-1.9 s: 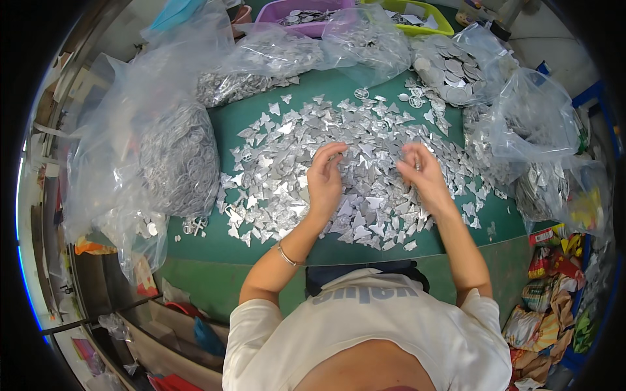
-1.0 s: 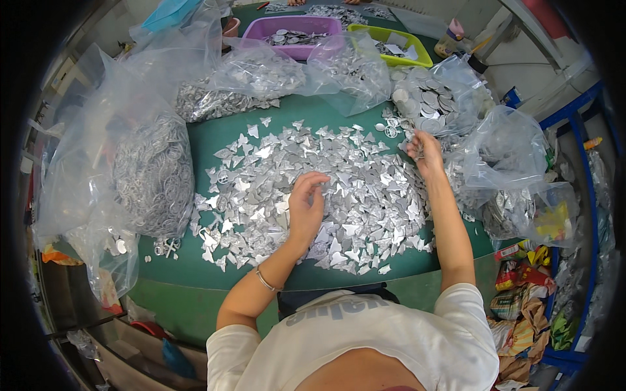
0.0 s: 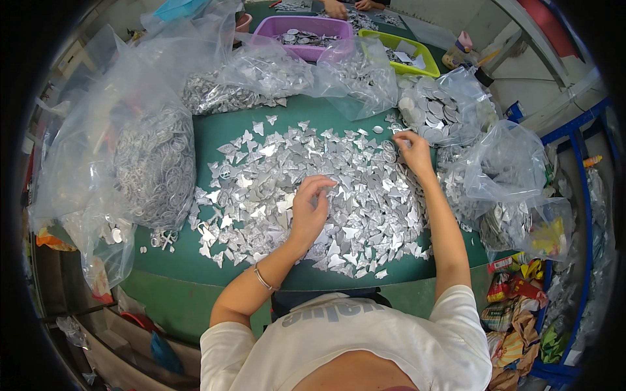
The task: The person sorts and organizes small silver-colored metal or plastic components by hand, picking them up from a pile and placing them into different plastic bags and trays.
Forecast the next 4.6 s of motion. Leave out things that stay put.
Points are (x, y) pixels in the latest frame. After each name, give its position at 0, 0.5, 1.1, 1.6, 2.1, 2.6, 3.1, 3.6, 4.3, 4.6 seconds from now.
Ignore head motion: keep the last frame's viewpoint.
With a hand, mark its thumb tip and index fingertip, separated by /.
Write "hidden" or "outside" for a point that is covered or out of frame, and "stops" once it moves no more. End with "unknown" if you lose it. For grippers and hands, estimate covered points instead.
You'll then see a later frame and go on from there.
handful of silver discs: (405, 144) (409, 152) (396, 143) (406, 138) (388, 148) (408, 144) (324, 209) (46, 131) hidden hidden
right hand: (395, 141)/(395, 134) (407, 147)/(414, 147) (390, 147)/(393, 134) (405, 140)/(404, 133) (380, 154)/(390, 146) (398, 146)/(408, 141) (326, 218)/(319, 197) (346, 232)/(339, 224) (410, 188)/(408, 183) (407, 150)/(410, 144)

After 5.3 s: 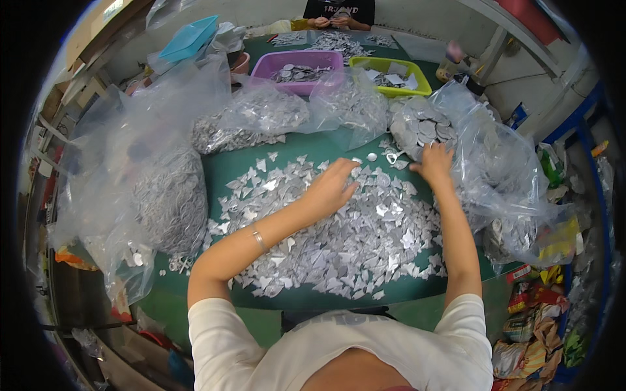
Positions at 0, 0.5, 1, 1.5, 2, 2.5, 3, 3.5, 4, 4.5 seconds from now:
clear plastic bag of large silver discs: (425, 127) (434, 131) (444, 115) (442, 116) (441, 117) (433, 116) (433, 116) (433, 116) (433, 116) (425, 116)
left hand: (357, 186)/(357, 168) (429, 94)/(427, 108) (448, 75)/(443, 91) (451, 77)/(447, 92) (450, 86)/(448, 101) (419, 123)/(420, 123) (370, 192)/(378, 182) (367, 161)/(371, 150) (371, 158)/(380, 143) (373, 143)/(390, 130)
right hand: (414, 167)/(428, 148) (454, 118)/(454, 119) (421, 144)/(431, 133) (395, 148)/(414, 135) (388, 182)/(391, 166) (376, 170)/(375, 155) (380, 220)/(377, 202) (433, 164)/(436, 156) (418, 148)/(434, 130) (448, 110)/(455, 111)

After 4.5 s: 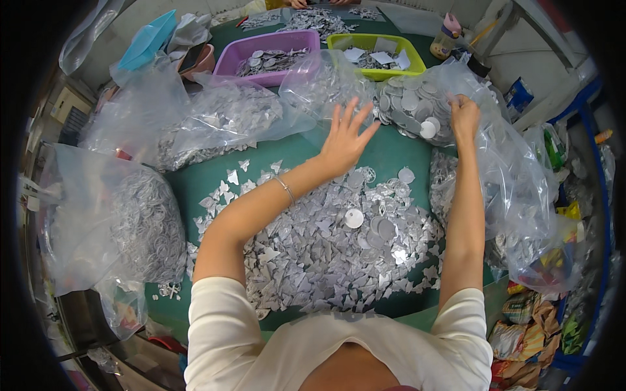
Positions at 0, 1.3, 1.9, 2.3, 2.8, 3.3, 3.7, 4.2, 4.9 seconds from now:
clear plastic bag with a few small silver pieces: (326, 90) (326, 90) (326, 90) (326, 90) (322, 85) (355, 70) (355, 71) (358, 78) (358, 78)
left hand: (356, 140)/(375, 124) (384, 136)/(387, 121) (369, 156)/(380, 142) (359, 167)/(366, 153) (325, 142)/(307, 124) (314, 134)/(319, 128) (314, 121)/(305, 111) (336, 124)/(340, 109) (297, 172)/(302, 157)
right hand: (445, 95)/(453, 95) (488, 63)/(485, 68) (373, 125)/(373, 115) (363, 172)/(359, 163) (332, 125)/(320, 101) (424, 50)/(418, 49) (418, 52)/(414, 52) (352, 119)/(372, 104) (313, 167)/(311, 157)

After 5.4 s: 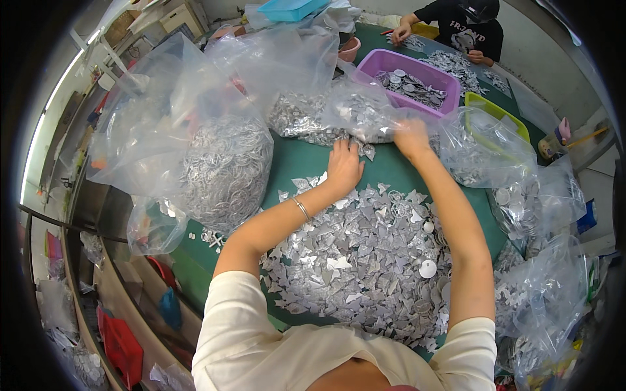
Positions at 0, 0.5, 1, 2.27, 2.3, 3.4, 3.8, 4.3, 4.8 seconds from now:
clear plastic bag of small silver charms: (367, 111) (367, 94) (366, 93) (375, 102) stops
tall clear plastic bag of shiny silver pieces: (296, 114) (296, 114) (296, 114) (293, 113) (294, 112) (300, 114) (312, 117) stops
left hand: (362, 164)/(357, 145) (375, 151)/(367, 132) (360, 120)/(337, 95) (344, 60)/(341, 61) (345, 60)/(342, 61) (353, 72)/(349, 73) (369, 126)/(344, 112) (429, 247)/(436, 223) (428, 249)/(430, 227)
right hand: (398, 132)/(399, 132) (393, 76)/(395, 78) (390, 78)/(387, 75) (357, 148)/(356, 136) (355, 143)/(355, 130) (380, 264)/(375, 251) (429, 248)/(443, 226) (549, 196)/(553, 212) (537, 157)/(537, 172)

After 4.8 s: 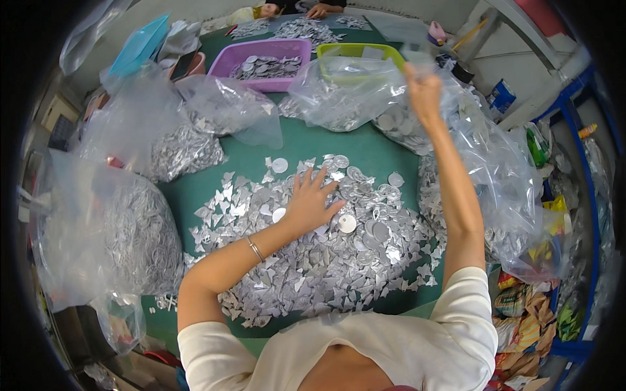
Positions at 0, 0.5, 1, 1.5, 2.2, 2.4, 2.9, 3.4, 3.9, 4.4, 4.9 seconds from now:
small flat silver piece: hidden hidden hidden hidden (368, 251) (346, 258) (562, 232) (555, 171) hidden hidden hidden
small flat silver piece: hidden hidden hidden hidden hidden hidden hidden hidden hidden (375, 232) (550, 153)
left hand: (342, 205)/(335, 183) (336, 204)/(330, 184) (328, 200)/(320, 174) (315, 221)/(325, 212) (298, 254)/(296, 248) (333, 272)/(336, 266) (332, 265)/(337, 246) (319, 259)/(321, 244) (280, 261)/(288, 245) (283, 268)/(290, 253) (276, 266)/(283, 253)
right hand: (404, 66)/(413, 80) (401, 66)/(405, 73) (366, 171)/(373, 150) (336, 233)/(339, 209) (365, 257)/(363, 246) (350, 270)/(348, 254) (567, 240)/(563, 228) (554, 180)/(553, 171) (375, 262)/(380, 242) (368, 236)/(374, 233) (551, 154)/(553, 156)

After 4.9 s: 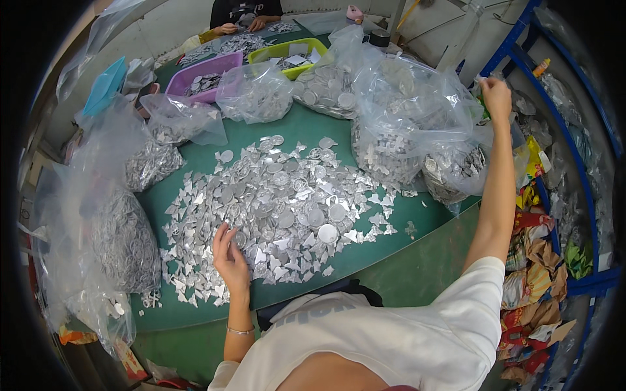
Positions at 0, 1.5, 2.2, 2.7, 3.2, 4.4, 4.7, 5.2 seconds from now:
small stack of silver discs: (328, 233) (329, 217) (283, 239) (284, 217) (250, 224) (233, 228) (248, 234) (255, 239)
round silver disc: hidden hidden hidden hidden hidden (261, 214) (270, 206) (259, 240)
left hand: (233, 243)/(236, 228) (274, 224)/(271, 213) (294, 236)/(288, 221) (291, 215)/(286, 206) (247, 208)/(240, 197) (225, 210)/(231, 219) (241, 213)/(257, 213) (262, 225)/(277, 220)
right hand: (481, 79)/(486, 83) (322, 221)/(320, 205) (320, 221)/(325, 202) (325, 197)/(325, 201) (258, 205)/(260, 196) (267, 222)/(266, 207) (268, 205)/(273, 204) (289, 173)/(295, 166)

